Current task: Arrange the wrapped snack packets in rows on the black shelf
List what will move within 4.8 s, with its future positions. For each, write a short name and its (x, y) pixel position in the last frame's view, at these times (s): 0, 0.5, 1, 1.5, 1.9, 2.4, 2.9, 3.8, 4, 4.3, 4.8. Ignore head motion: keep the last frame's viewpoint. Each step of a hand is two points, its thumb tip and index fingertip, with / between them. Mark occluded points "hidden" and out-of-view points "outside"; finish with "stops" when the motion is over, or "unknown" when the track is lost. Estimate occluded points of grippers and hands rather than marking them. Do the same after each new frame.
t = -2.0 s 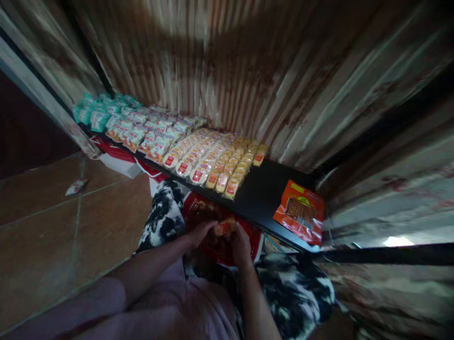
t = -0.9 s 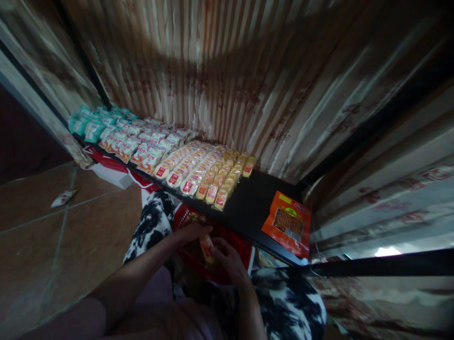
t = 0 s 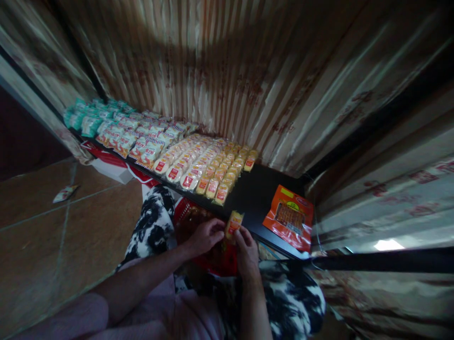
yellow snack packet with red label: (233, 225) (232, 223) (232, 225) (233, 222) (234, 220) (238, 220) (243, 217) (248, 204) (249, 200) (250, 193) (250, 190)
left hand: (223, 234)/(227, 228) (223, 237)/(228, 230) (221, 236)/(227, 232) (221, 235)/(228, 227) (222, 235)/(229, 226) (224, 235)/(233, 226) (231, 229)/(239, 222) (241, 219)/(245, 208) (244, 215)/(248, 206) (247, 209)/(253, 203) (248, 203)/(252, 198)
right hand: (235, 231)/(234, 226) (234, 230)/(234, 227) (233, 232)/(233, 227) (232, 232)/(235, 225) (234, 232)/(237, 224) (236, 230)/(240, 225) (242, 227)/(245, 221) (248, 211)/(249, 209) (249, 206)/(250, 204) (250, 202)/(251, 199) (251, 197)/(252, 196)

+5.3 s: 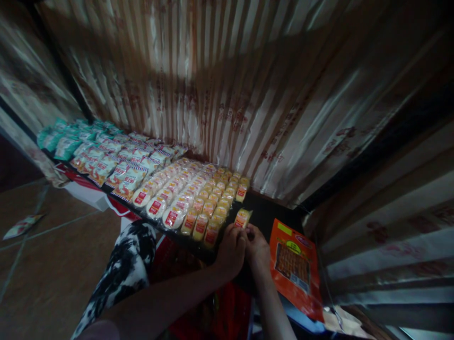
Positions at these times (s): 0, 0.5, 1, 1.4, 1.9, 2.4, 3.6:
yellow snack packet with red label: (242, 220) (241, 215) (242, 208) (241, 201) stops
left hand: (241, 237)/(249, 235) (242, 232)/(248, 225) (246, 224)/(247, 216) (247, 216)/(250, 208) (246, 214)/(250, 207) (246, 212)/(248, 204) (246, 215)/(246, 209)
right hand: (243, 230)/(243, 227) (243, 224)/(245, 221) (245, 217)/(245, 214) (243, 210)/(243, 206) (243, 209)/(243, 204) (243, 207)/(244, 201) (245, 213)/(244, 207)

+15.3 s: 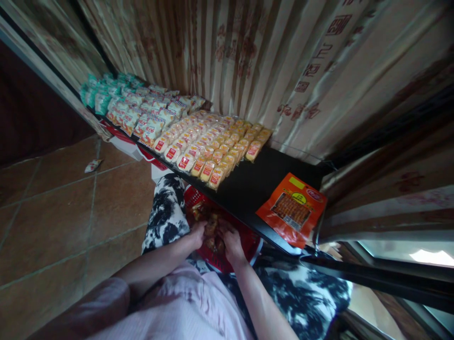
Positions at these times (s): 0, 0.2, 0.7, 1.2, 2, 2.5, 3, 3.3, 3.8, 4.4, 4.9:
yellow snack packet with red label: (211, 228) (210, 226) (214, 220) (213, 218) (222, 215) (242, 201) (247, 187) (248, 182) (248, 171) (251, 163) (251, 156)
right hand: (220, 228)/(219, 221) (218, 228)/(216, 221) (216, 225)/(213, 219) (213, 224)/(210, 217) (218, 224)/(216, 221) (239, 209)/(243, 218) (245, 197)/(250, 188) (244, 191)/(247, 185) (250, 182)/(246, 181) (252, 172)/(255, 163) (255, 165)/(256, 163)

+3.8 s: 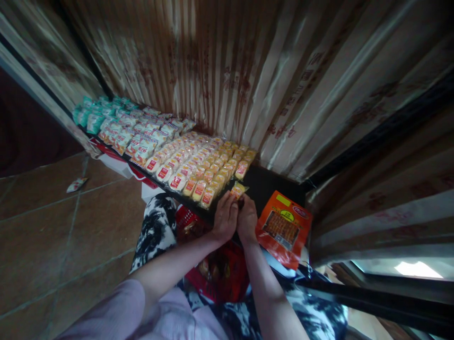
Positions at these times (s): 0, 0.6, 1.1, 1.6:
yellow snack packet with red label: (238, 191) (239, 182) (240, 175) (239, 174)
left hand: (233, 205)/(236, 196) (239, 197)/(242, 187) (241, 191)/(244, 181) (241, 188)/(244, 182)
right hand: (240, 201)/(236, 200) (242, 191)/(244, 182) (243, 185)/(244, 181) (243, 185)/(242, 181)

